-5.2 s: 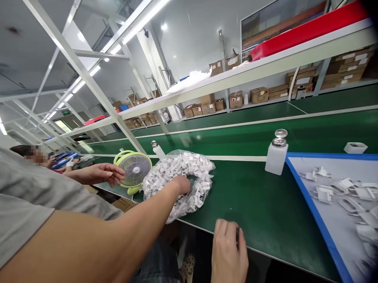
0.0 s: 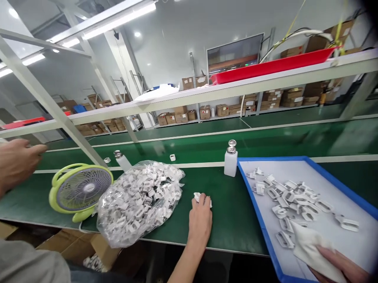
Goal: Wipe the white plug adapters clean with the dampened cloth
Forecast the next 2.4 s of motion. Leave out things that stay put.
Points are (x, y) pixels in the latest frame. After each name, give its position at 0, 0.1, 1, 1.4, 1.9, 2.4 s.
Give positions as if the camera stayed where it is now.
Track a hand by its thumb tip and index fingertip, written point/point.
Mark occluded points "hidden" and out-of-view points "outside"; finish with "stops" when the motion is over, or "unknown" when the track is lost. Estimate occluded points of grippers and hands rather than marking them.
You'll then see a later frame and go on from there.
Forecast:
white cleaning cloth: hidden hidden (230, 149) (250, 207) (227, 238) (225, 230)
white plug adapter: hidden hidden (205, 216) (216, 226) (219, 233) (218, 232)
left hand: (205, 210)/(211, 201) (203, 209)/(208, 201) (199, 213)/(204, 205) (209, 230)/(217, 218) (211, 239)/(223, 230) (214, 240)/(226, 233)

